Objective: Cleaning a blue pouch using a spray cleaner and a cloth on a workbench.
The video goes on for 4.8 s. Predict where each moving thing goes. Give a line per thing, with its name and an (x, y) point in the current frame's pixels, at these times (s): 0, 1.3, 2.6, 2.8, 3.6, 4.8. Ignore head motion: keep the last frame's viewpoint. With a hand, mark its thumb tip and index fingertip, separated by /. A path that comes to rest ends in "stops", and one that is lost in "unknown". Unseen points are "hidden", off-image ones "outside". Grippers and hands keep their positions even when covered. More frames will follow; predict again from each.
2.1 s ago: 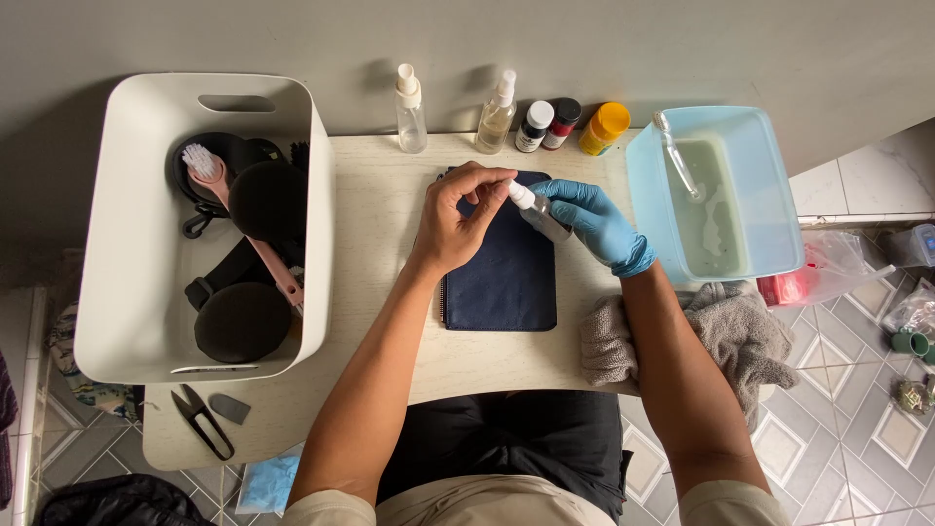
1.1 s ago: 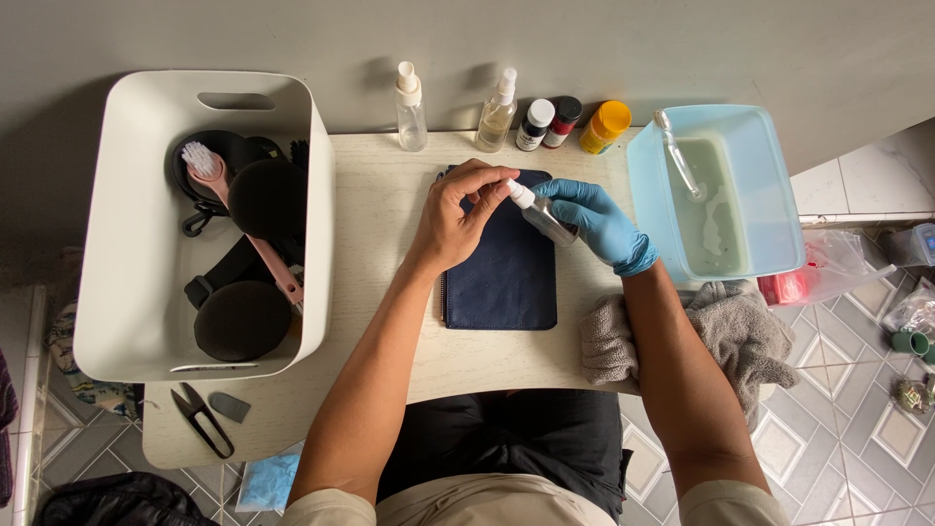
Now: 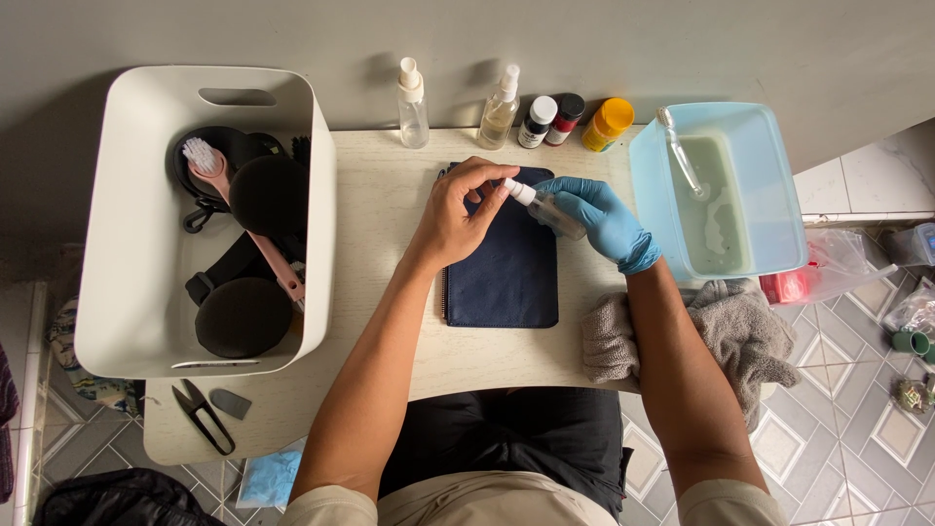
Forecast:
left hand: (506, 186)/(520, 171) (508, 185)/(513, 172) (511, 184)/(519, 172) (513, 187)/(520, 172) (508, 185)/(520, 168) (465, 164)/(471, 150)
right hand: (555, 201)/(531, 199) (558, 189)/(531, 195) (551, 197)/(535, 190) (546, 200)/(531, 185) (553, 216)/(534, 166) (529, 235)/(501, 195)

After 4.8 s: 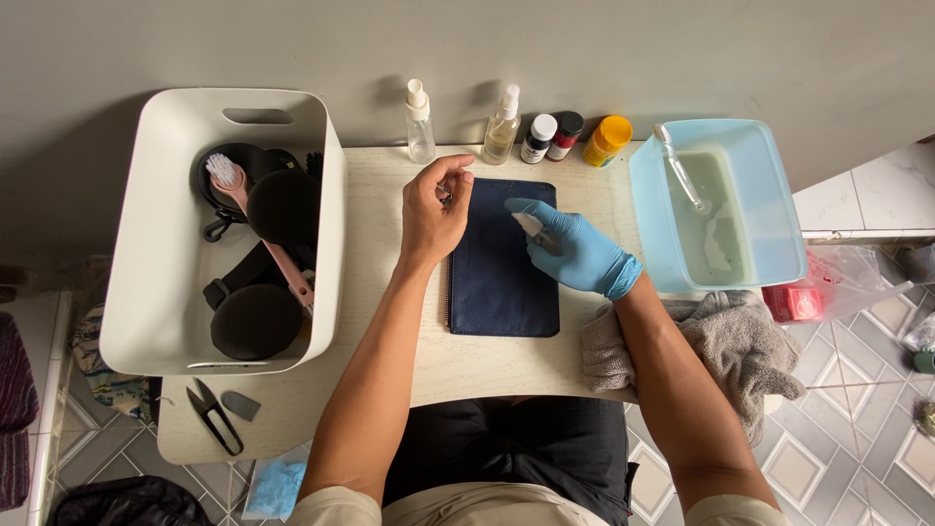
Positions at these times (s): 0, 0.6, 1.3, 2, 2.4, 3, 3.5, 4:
small clear spray bottle with white nozzle: (541, 234) (540, 229) (563, 240) (547, 161) (464, 174) stops
left hand: (468, 176)/(473, 163) (469, 177)/(475, 164) (467, 178)/(474, 165) (519, 219)/(524, 188) (493, 218)/(497, 177) (490, 207)/(486, 173) stops
right hand: (530, 244)/(502, 206) (537, 246)/(514, 201) (563, 256)/(536, 218) (541, 189)/(533, 128) (433, 185)/(419, 101) (314, 239)/(303, 204) (303, 226)/(295, 224) (295, 233)/(263, 195)

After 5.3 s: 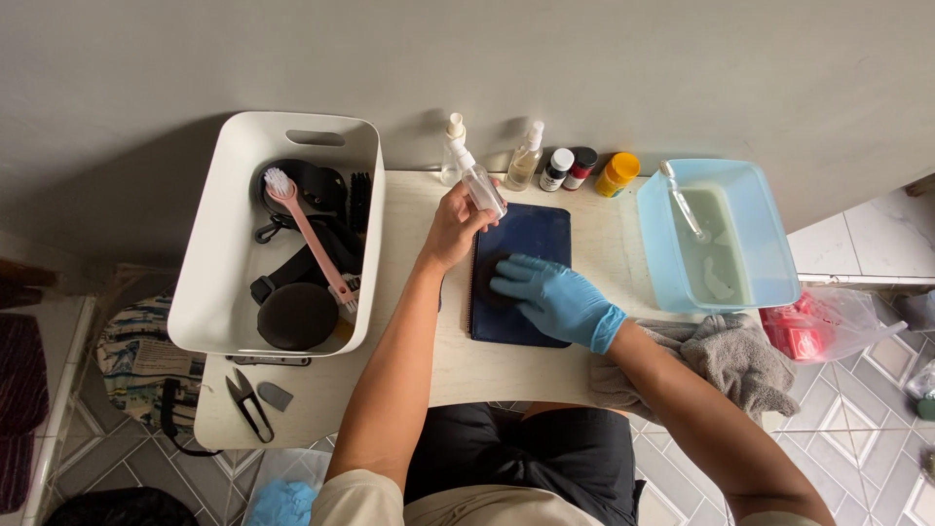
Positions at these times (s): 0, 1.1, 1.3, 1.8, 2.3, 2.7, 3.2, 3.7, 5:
round black sponge pad: (510, 281) (500, 252) (504, 320) (505, 342) (527, 333) (529, 284) (554, 224) (563, 223) (517, 224)
right hand: (521, 304)/(488, 282) (522, 273)/(489, 259) (533, 337)/(496, 328) (531, 357)/(493, 357) (554, 351)/(511, 346) (555, 305)/(516, 294) (563, 245)/(540, 222) (569, 237)/(546, 218) (534, 241)/(504, 223)

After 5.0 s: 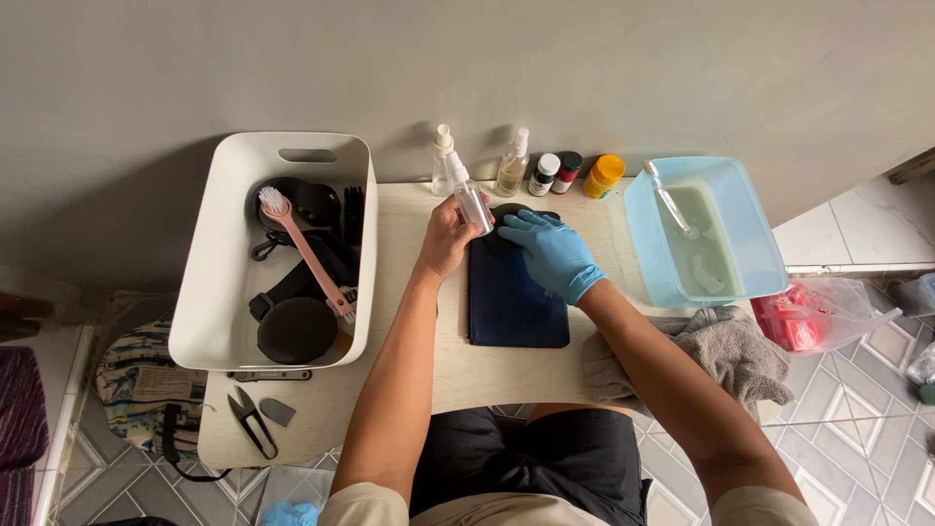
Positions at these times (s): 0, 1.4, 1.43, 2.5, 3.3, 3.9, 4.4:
small clear spray bottle with white nozzle: (470, 199) (505, 215) (510, 219) (579, 205) (617, 191) (593, 198) (575, 229)
navy blue zip pouch: (517, 279) (517, 279) (517, 279) (514, 277) (559, 259) (516, 301) (493, 284)
round black sponge pad: (510, 229) (604, 228) stops
left hand: (485, 226)/(491, 200) (510, 248)/(511, 233) (514, 251)/(514, 237) (482, 224)/(469, 208) (501, 264)/(505, 253) (471, 341)/(486, 340) (450, 336)/(472, 332)
right hand: (527, 246)/(497, 230) (532, 221)/(531, 181) (530, 223)/(530, 186) (580, 195)/(575, 188) (628, 180)/(623, 173) (598, 189)/(595, 183) (580, 221)/(556, 213)

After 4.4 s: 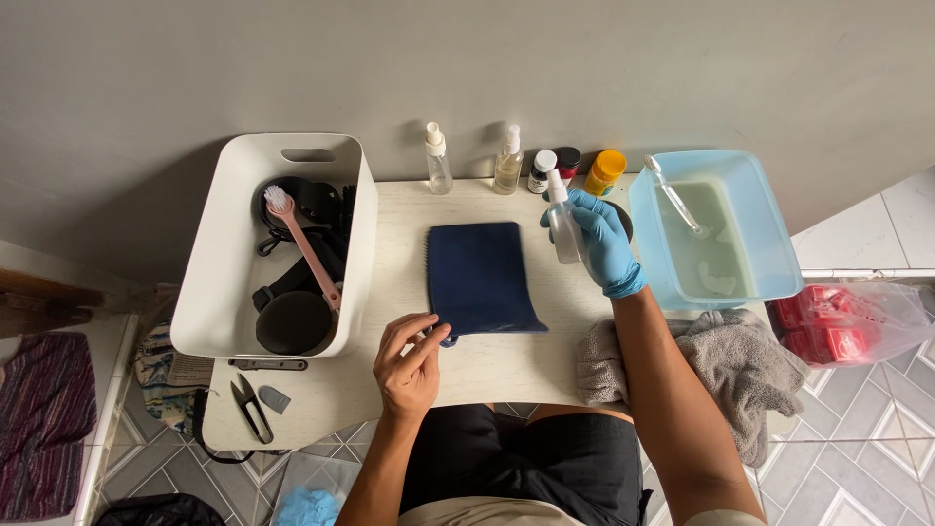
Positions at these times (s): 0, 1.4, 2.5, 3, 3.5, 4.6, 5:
small clear spray bottle with white nozzle: (564, 224) (558, 230) (545, 233) (545, 236) (559, 230) (544, 239) (540, 241)
left hand: (432, 330)/(452, 327) (433, 309)/(452, 286) (451, 218)/(453, 203) (451, 218)/(457, 201) (446, 220)/(451, 201) (418, 192)/(436, 192) (417, 193)/(435, 193)
right hand: (569, 216)/(545, 207) (568, 225)/(539, 212) (541, 234)/(534, 218) (539, 237)/(535, 214) (548, 241)/(542, 183) (538, 255)/(522, 213) (531, 257)/(517, 214)

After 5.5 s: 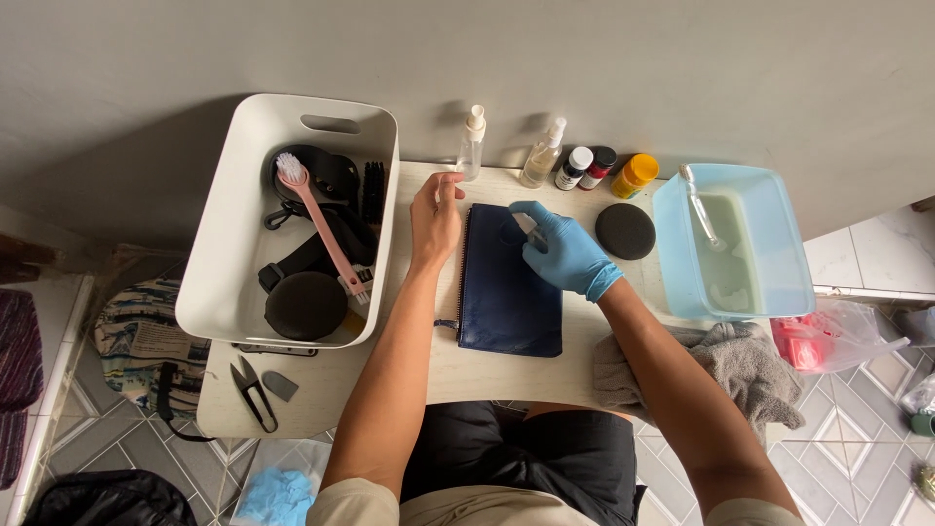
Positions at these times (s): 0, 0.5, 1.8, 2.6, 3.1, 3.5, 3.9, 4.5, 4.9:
small clear spray bottle with white nozzle: (535, 235) (515, 227) (526, 334) (566, 286) (569, 270) (585, 272) (543, 315) (560, 247) (514, 196)
left hand: (443, 179)/(460, 179) (444, 178)/(462, 179) (447, 180)/(464, 181) (446, 179)/(464, 181) (448, 178)/(465, 181) (448, 180)/(465, 180) (447, 179)/(464, 180) (470, 178)/(481, 181) (519, 238)/(520, 227)
right hand: (527, 249)/(511, 211) (511, 244)/(489, 202) (524, 348)/(494, 307) (560, 298)/(539, 257) (560, 282)/(542, 240) (579, 285)/(562, 241) (542, 328)/(514, 290) (554, 259)/(539, 207) (496, 208)/(518, 145)

